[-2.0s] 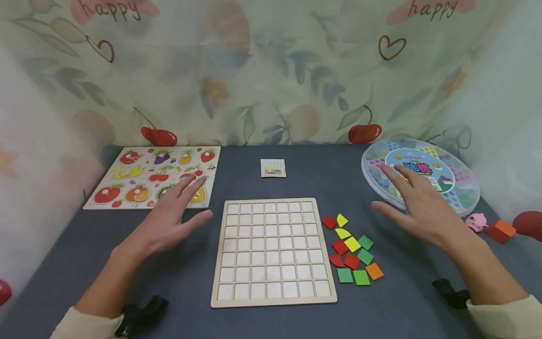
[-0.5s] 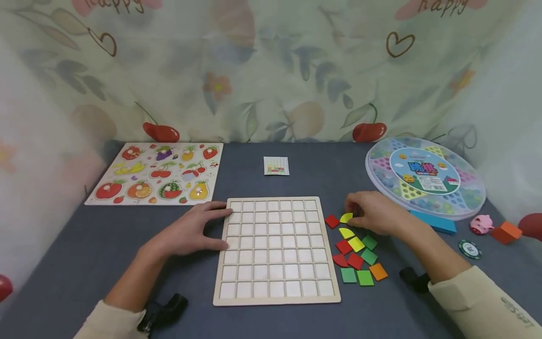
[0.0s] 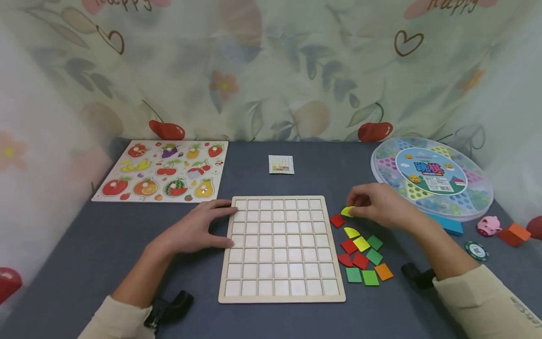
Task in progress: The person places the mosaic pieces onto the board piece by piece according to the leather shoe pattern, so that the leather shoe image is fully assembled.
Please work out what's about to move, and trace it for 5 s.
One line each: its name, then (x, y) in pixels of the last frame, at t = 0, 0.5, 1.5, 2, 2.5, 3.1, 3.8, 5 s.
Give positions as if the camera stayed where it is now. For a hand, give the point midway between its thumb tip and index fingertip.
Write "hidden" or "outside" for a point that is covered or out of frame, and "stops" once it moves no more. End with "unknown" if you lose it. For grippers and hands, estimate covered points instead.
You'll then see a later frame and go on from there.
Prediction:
yellow quarter-circle tile: (347, 212) (314, 208) (250, 241) stops
right hand: (344, 210) (312, 206) (251, 236) (252, 238) (253, 238) (267, 227) (326, 223) (343, 223)

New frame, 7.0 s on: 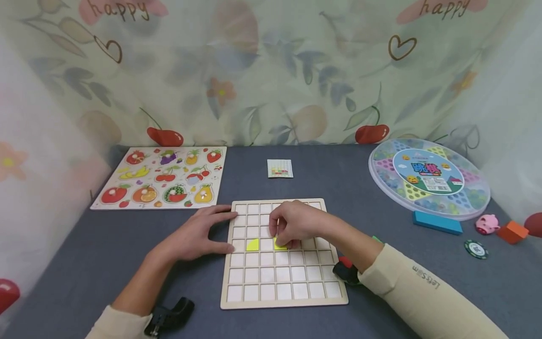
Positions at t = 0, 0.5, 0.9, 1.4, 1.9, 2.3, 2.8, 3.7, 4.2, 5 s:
yellow square tile: (363, 247) (363, 247) (363, 247) (363, 247) (362, 246) (366, 243) (335, 232) (267, 258) stops
right hand: (279, 239) (285, 238) (317, 235) (353, 242) (356, 245) (358, 239) (330, 227) (268, 250) (265, 254) (292, 247)

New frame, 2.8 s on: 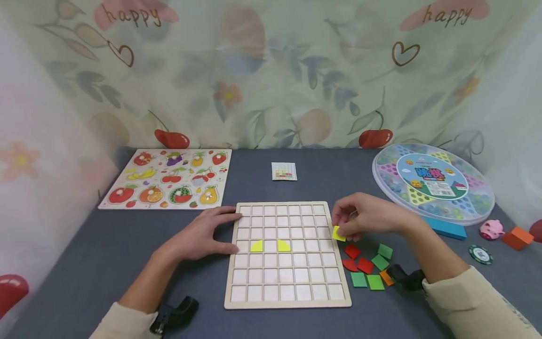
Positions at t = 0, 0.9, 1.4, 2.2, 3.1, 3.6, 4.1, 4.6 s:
yellow square tile: (339, 234) (271, 258) stops
orange square tile: (386, 278) (386, 278) (386, 278) (386, 278) (386, 278) (387, 275) (387, 271) (373, 253)
right hand: (333, 229) (271, 251) (269, 255) (296, 247) (361, 261) (379, 272) (378, 269) (368, 251)

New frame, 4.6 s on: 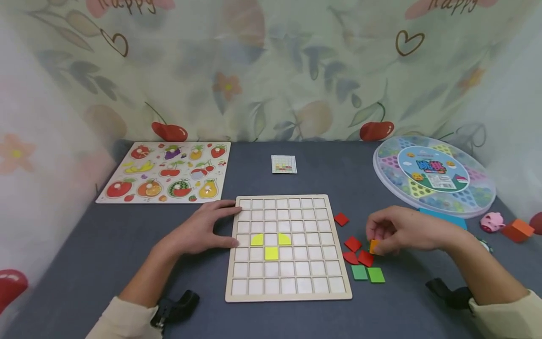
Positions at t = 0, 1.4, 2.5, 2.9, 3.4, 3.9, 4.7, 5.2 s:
orange square tile: (374, 247) (259, 246) (256, 253) stops
green square tile: (383, 239) (383, 239) (383, 239) (383, 239) (383, 239) (383, 239) (382, 236) (359, 226)
right hand: (369, 245) (259, 241) (260, 243) (282, 222) (322, 221) (360, 225) (375, 231) (352, 222)

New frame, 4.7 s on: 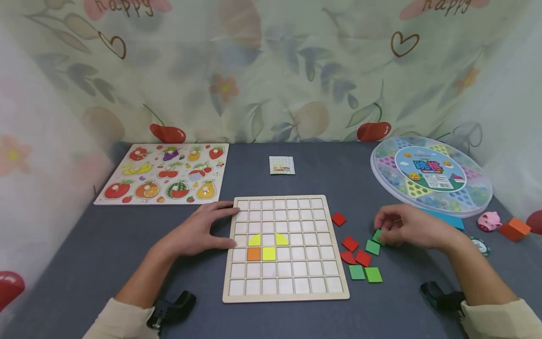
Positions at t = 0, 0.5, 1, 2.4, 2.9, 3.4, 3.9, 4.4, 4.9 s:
green square tile: (379, 236) (356, 226) (300, 248) (251, 270) stops
red square tile: (350, 244) (350, 244) (350, 244) (350, 244) (350, 244) (350, 244) (350, 241) (335, 235) (276, 264)
right hand: (372, 231) (349, 222) (298, 242) (254, 263) (271, 254) (323, 241) (344, 241) (330, 233) (278, 256)

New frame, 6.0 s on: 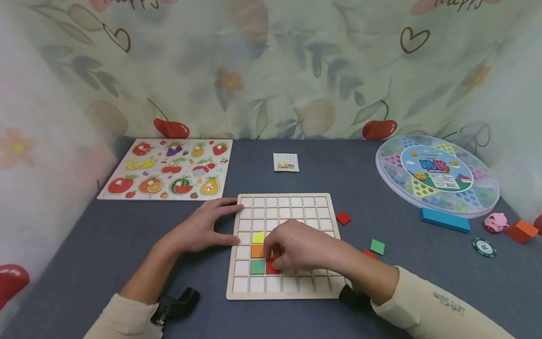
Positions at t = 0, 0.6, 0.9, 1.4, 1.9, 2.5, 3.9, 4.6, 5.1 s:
red square tile: (343, 218) (343, 218) (342, 219) (342, 219) (331, 218) (289, 266) stops
right hand: (271, 260) (301, 236) (327, 221) (339, 219) (326, 216) (287, 258) (338, 254) (370, 273) (367, 268)

